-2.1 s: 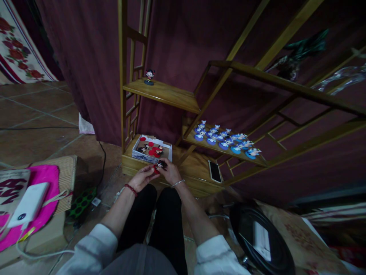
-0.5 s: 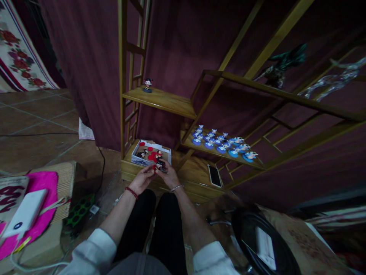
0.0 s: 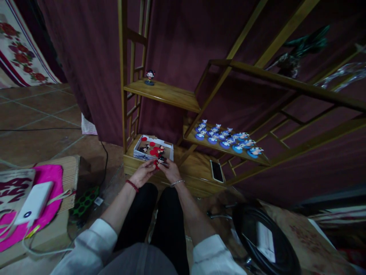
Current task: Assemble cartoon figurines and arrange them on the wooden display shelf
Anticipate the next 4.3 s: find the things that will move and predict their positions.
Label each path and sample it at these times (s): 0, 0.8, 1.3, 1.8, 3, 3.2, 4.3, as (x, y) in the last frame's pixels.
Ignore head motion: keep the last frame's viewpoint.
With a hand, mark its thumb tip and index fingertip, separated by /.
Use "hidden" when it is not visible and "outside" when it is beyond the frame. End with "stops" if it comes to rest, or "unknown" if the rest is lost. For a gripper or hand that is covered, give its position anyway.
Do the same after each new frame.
black-haired cartoon figurine in red: (161, 160) (161, 162) (161, 163) (158, 161) (158, 154) (159, 154) (161, 146)
round red figurine base: (156, 163) (157, 166) (157, 167) (154, 165) (156, 158) (156, 157) (159, 152)
left hand: (156, 167)/(157, 159) (157, 169)/(158, 162) (157, 170)/(158, 163) (152, 167)/(154, 160) (154, 160)/(156, 153) (156, 159)/(157, 153) (160, 154)/(159, 148)
right hand: (159, 165)/(159, 160) (159, 166)/(159, 163) (160, 167)/(159, 164) (156, 164)/(155, 160) (156, 162)/(156, 153) (156, 161)/(157, 152) (158, 156)/(161, 149)

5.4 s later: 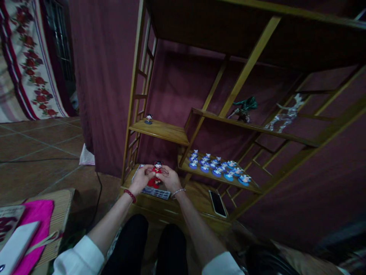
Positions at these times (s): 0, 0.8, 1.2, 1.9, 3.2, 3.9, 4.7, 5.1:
black-haired cartoon figurine in red: (157, 167) (158, 158) (159, 154) (160, 145) (165, 128) (166, 125) stops
round red figurine base: (157, 171) (158, 163) (159, 159) (159, 150) (163, 134) (164, 130) stops
left hand: (156, 173)/(156, 168) (155, 164)/(155, 160) (156, 161)/(156, 157) (157, 151)/(157, 147) (161, 136)/(161, 134) (162, 131)/(162, 130) (162, 130)/(160, 128) (161, 128)/(160, 128)
right hand: (156, 175)/(157, 168) (156, 166)/(158, 158) (157, 162)/(159, 155) (158, 152)/(160, 146) (162, 137)/(164, 130) (163, 133)/(165, 127) stops

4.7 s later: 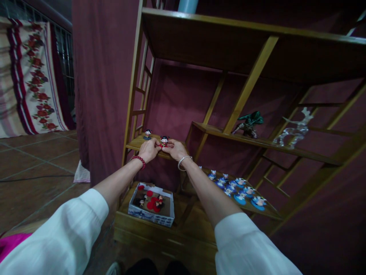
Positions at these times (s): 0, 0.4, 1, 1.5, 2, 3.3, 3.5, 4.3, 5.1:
black-haired cartoon figurine in red: (164, 141) (164, 140) (164, 140) (164, 139) (164, 139) (159, 137) stops
right hand: (162, 150)/(163, 143) (161, 148)/(163, 142) (161, 147)/(164, 142) (161, 146)/(164, 141) (162, 145)/(165, 140) (159, 143)/(163, 134) (159, 143)/(163, 135) (159, 142)/(162, 138) (159, 142)/(161, 140)

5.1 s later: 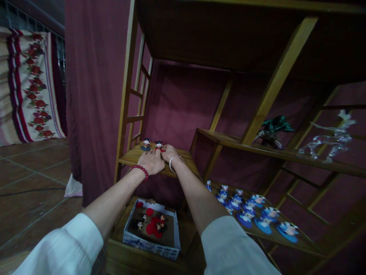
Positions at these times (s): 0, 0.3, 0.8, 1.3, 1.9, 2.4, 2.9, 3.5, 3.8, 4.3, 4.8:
right hand: (158, 153)/(161, 151) (159, 154)/(160, 150) (159, 154)/(162, 147) (160, 156)/(163, 149) (157, 146)/(162, 138) (157, 148)/(157, 144) stops

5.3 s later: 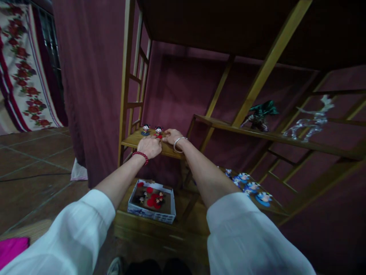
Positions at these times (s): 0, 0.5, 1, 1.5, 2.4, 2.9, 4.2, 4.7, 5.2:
left hand: (161, 142)/(159, 143) (159, 146)/(159, 144) (158, 153)/(161, 148) (157, 160)/(161, 155) (151, 186)/(155, 185) (148, 201)/(153, 201) unknown
right hand: (163, 140)/(164, 134) (161, 145)/(161, 142) (161, 150)/(159, 147) (161, 157)/(159, 154) (154, 185)/(152, 184) (155, 198)/(151, 197) (153, 207)/(153, 215) unknown

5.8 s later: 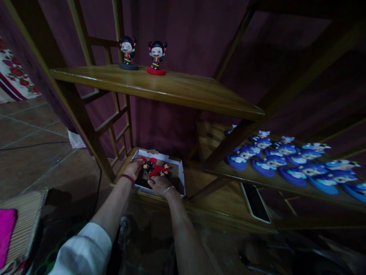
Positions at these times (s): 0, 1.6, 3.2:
right hand: (149, 181)/(150, 185) (151, 177)/(148, 175) (152, 179)/(149, 175)

